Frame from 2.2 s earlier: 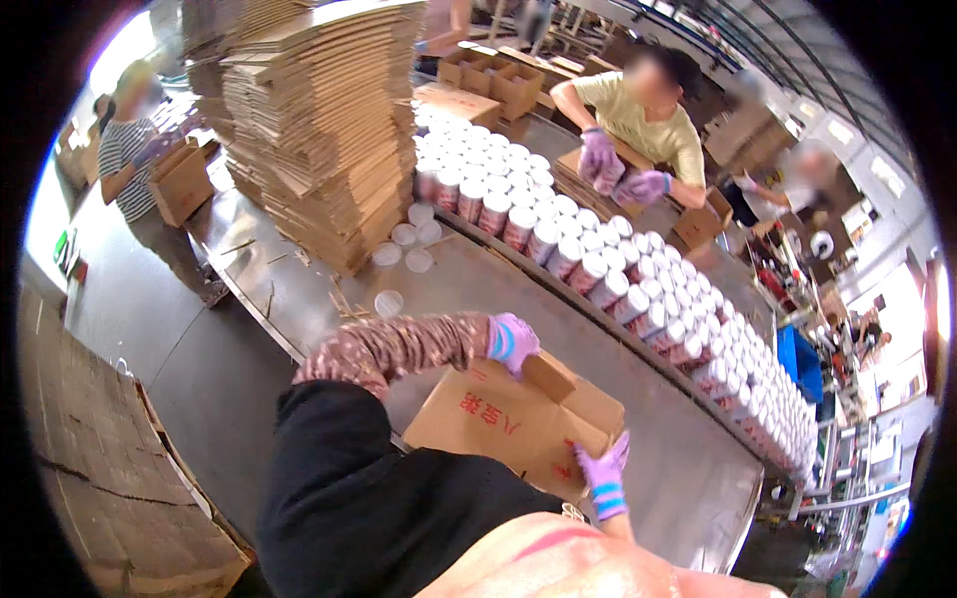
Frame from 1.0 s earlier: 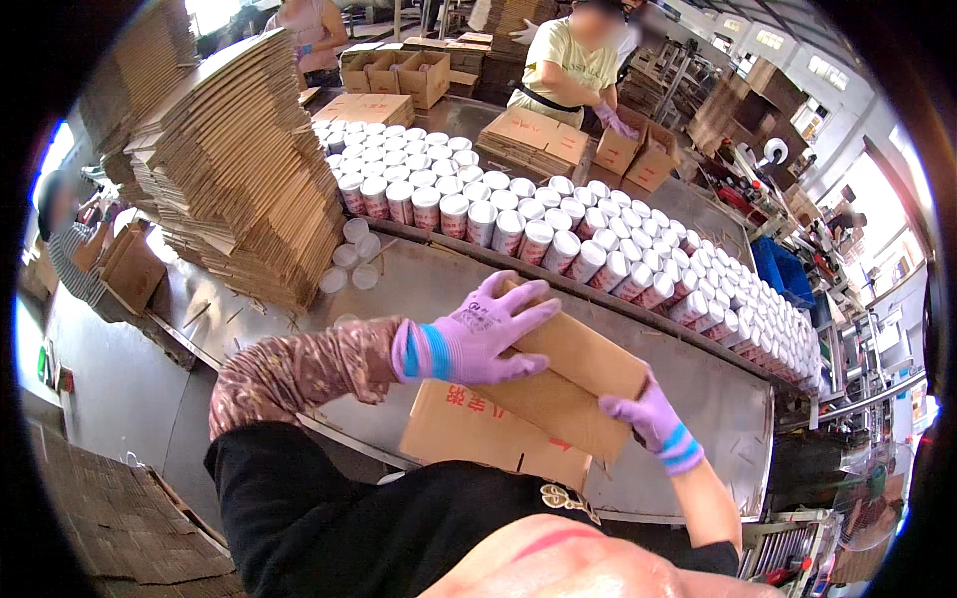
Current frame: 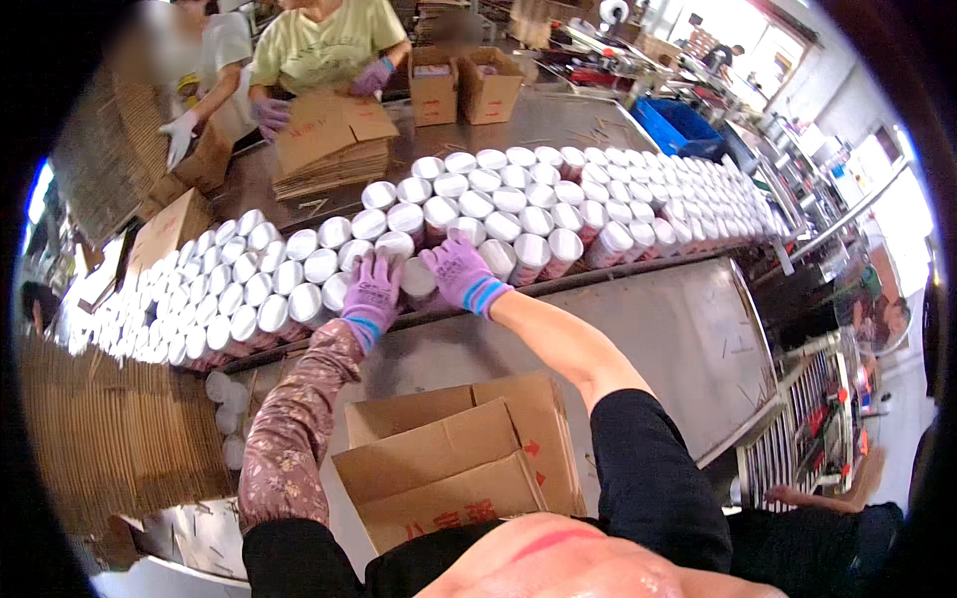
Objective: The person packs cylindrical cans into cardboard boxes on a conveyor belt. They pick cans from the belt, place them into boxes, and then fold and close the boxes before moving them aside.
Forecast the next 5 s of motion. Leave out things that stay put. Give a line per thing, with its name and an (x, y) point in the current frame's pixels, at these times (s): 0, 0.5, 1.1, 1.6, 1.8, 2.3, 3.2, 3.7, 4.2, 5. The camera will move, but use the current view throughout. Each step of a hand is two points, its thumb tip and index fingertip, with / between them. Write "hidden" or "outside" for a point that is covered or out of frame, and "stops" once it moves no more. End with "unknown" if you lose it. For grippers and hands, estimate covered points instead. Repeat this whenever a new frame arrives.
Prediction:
brown cardboard box with red print: (441, 478) (441, 478) (441, 478) (441, 478) (441, 478) (441, 478) (453, 542) (419, 534) (598, 479) hidden
brown cardboard box with red print: (412, 420) (412, 420) (412, 420) (412, 420) (412, 420) (412, 420) (412, 420) (412, 420) (412, 420) (469, 455)
bunch of white-lidded cans: (417, 278) (432, 389) hidden hidden hidden hidden hidden hidden hidden hidden
bunch of white-lidded cans: hidden hidden (399, 295) (402, 286) (413, 281) (411, 411) hidden hidden hidden hidden
left hand: (400, 304)/(401, 251) (400, 418)/(392, 340) (397, 323)/(381, 283) (383, 308)/(378, 273) (392, 302)/(391, 274) (408, 408)/(400, 366) (450, 521)/(441, 513) (348, 562)/(362, 563) (503, 492)/(502, 454) (442, 410)/(435, 375)
right hand: (437, 276)/(436, 257) (454, 399)/(442, 337) (421, 327)/(390, 286) (424, 309)/(402, 251) (427, 307)/(407, 251) (438, 422)/(422, 368) (468, 548)/(461, 516) (529, 462)/(512, 427) (702, 518)/(677, 496) (758, 393)/(746, 375)

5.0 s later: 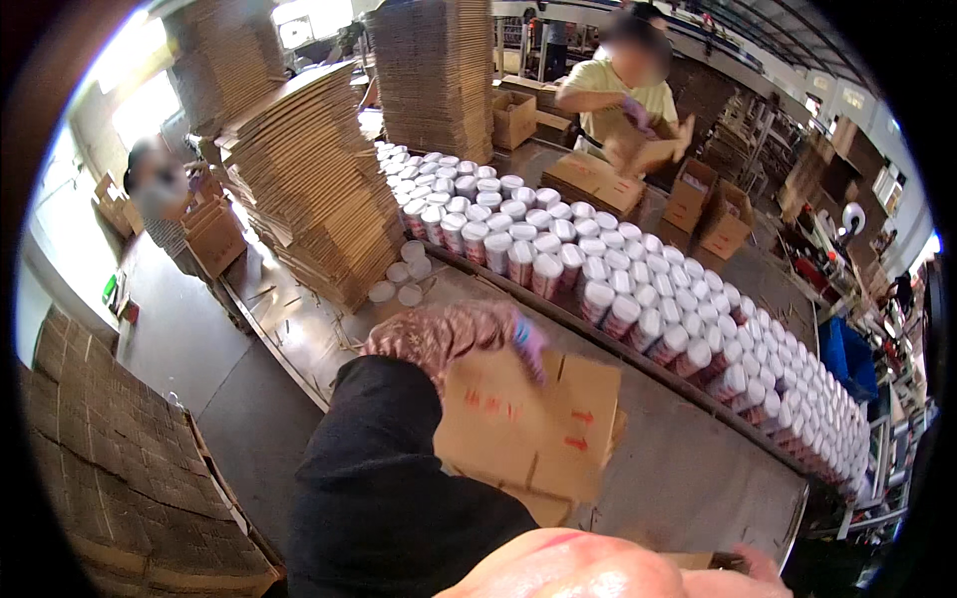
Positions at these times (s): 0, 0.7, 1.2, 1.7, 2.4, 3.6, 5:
brown cardboard box with red print: (531, 423) (521, 437) (549, 402) (554, 407) (523, 430) (513, 417) (513, 417)
bunch of white-lidded cans: hidden hidden hidden (620, 312) (620, 312) (547, 378) hidden
bunch of white-lidded cans: hidden hidden hidden hidden hidden (560, 275) (541, 379)
left hand: (545, 377)/(559, 359) (521, 387)/(525, 375) (496, 444)/(541, 412) (511, 391)/(520, 340) (539, 457)/(573, 448) (568, 373)/(562, 390) (515, 379)/(519, 393)
right hand: (743, 561)/(746, 542) (636, 406)/(668, 399) (581, 397)/(638, 338) (586, 446)/(622, 407) (624, 377)/(635, 335) (551, 393)/(554, 393) (537, 412)/(528, 414)

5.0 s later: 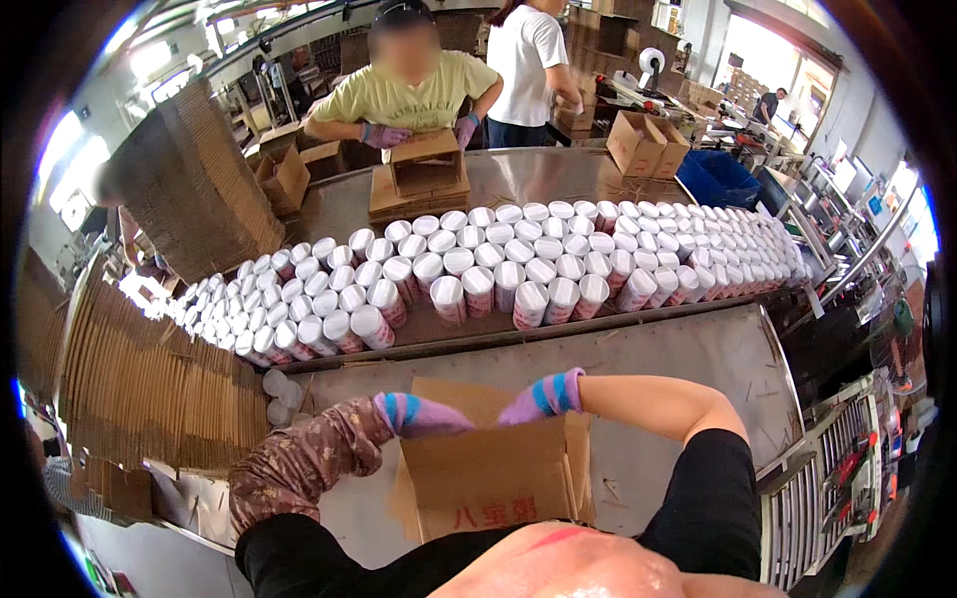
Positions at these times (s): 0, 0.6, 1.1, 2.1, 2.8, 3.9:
brown cardboard box with red print: (490, 475) (489, 507) (748, 467) (769, 462) stops
brown cardboard box with red print: (500, 588) (500, 588) (500, 588) (501, 542) (464, 584) (492, 488)
left hand: (465, 443)/(477, 449) (408, 509)/(436, 519) (696, 426)/(688, 438) (474, 466)/(476, 445) (461, 461)/(372, 408) (523, 446)/(524, 422)
right hand: (504, 449)/(496, 454) (544, 517)/(531, 490) (749, 511)/(758, 492) (576, 404)/(589, 368) (570, 391)/(556, 351) (538, 364)/(516, 311)

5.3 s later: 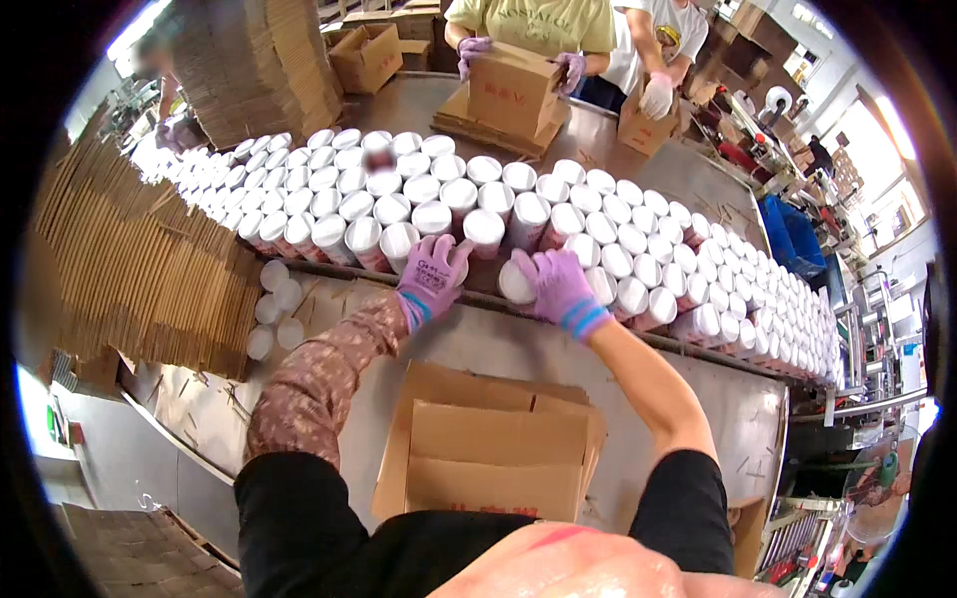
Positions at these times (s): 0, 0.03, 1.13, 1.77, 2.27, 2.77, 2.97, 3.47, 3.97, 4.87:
brown cardboard box with red print: (493, 463) (493, 463) (475, 507) (677, 556) (693, 568) stops
brown cardboard box with red print: hidden hidden hidden (491, 428) (484, 479) (490, 477) (488, 461) (520, 457) (510, 477) (469, 483)
left hand: (465, 281)/(470, 232) (463, 283)/(468, 231) (402, 494)/(420, 496) (661, 484)/(663, 463) (459, 470)/(459, 404) (446, 475)/(462, 463) (460, 563)/(475, 558) (478, 466)/(416, 378) (456, 408)/(431, 324) (475, 306)/(499, 282)
right hand: (523, 306)/(528, 251) (523, 314)/(525, 258) (553, 526)/(553, 494) (640, 592)/(665, 589) (547, 489)/(596, 459) (676, 431)/(712, 386) (503, 506)/(587, 409) (598, 491)/(612, 437) (545, 562)/(561, 527) (514, 331)/(514, 273)

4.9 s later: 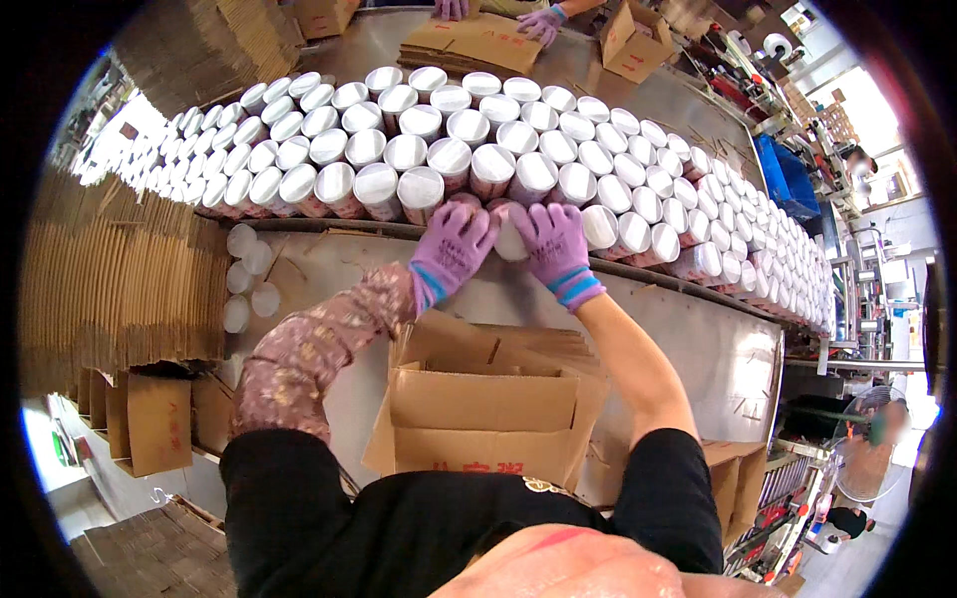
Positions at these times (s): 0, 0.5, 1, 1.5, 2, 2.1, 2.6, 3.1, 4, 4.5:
brown cardboard box with red print: (481, 423) (481, 423) (481, 423) (481, 423) (475, 455) (477, 464) (460, 485) (443, 504) (548, 534) (602, 508)
bunch of white-lidded cans: (508, 236) (510, 360) hidden hidden hidden hidden hidden hidden hidden hidden
bunch of white-lidded cans: hidden (499, 214) (502, 210) (468, 368) hidden hidden hidden hidden hidden hidden
white-lidded can: hidden hidden hidden hidden (422, 404) (426, 407) (434, 381) (388, 441) hidden hidden
left hand: (476, 241)/(501, 215) (495, 376)/(494, 340) (474, 223)/(489, 174) (492, 358)/(490, 329) (453, 419)/(456, 370) (456, 419)/(458, 369) (478, 409)/(479, 371) (445, 447)/(445, 428) (489, 478)/(500, 468) (605, 453)/(613, 439)
right hand: (516, 265)/(515, 206) (491, 383)/(486, 338) (512, 240)/(525, 181) (494, 367)/(490, 340) (470, 448)/(473, 429) (472, 453)/(481, 432) (478, 486)/(458, 454) (468, 573)/(453, 517) outside/(612, 577) (557, 569)/(594, 566)

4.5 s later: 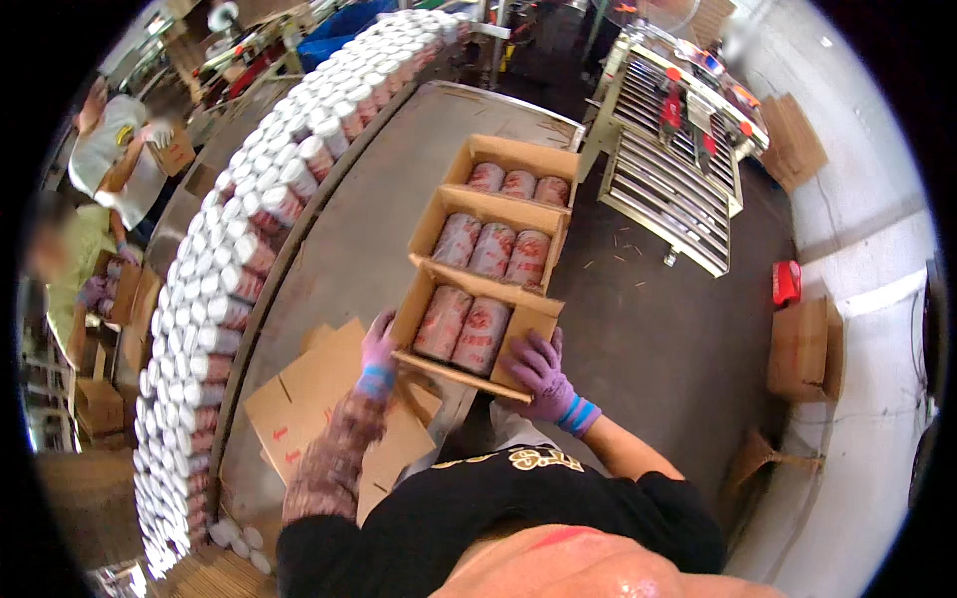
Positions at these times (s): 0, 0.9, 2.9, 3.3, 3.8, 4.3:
brown cardboard box with red print: (516, 176) (555, 77) hidden hidden hidden (507, 120)
brown cardboard box with red print: (489, 247) (544, 107) hidden hidden hidden (519, 132)
brown cardboard box with red print: (471, 332) (525, 172) hidden hidden hidden (498, 190)
left hand: (398, 323)/(399, 308) (501, 220)/(451, 192) outside outside outside outside
right hand: (507, 401)/(506, 368) (553, 200)/(568, 166) outside outside outside outside/(365, 572)

